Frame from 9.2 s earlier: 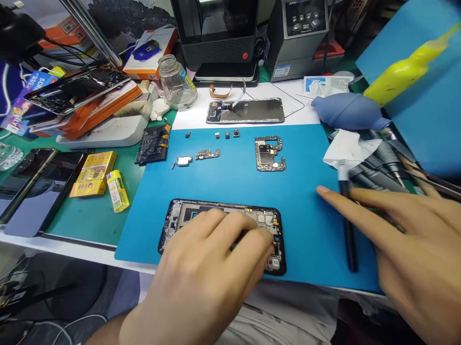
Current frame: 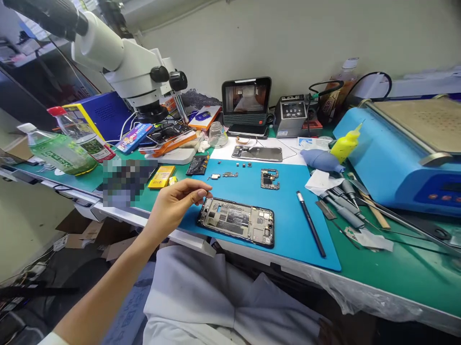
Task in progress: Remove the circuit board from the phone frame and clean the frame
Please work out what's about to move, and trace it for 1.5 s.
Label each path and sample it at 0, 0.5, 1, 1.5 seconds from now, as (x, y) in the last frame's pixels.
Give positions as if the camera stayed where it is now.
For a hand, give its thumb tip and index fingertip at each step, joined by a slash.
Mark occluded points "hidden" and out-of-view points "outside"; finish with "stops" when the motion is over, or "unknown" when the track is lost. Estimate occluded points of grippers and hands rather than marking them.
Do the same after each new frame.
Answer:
left hand: (209, 187)/(207, 189) (245, 190)/(246, 191) (249, 201)/(251, 201) (256, 233)/(265, 233)

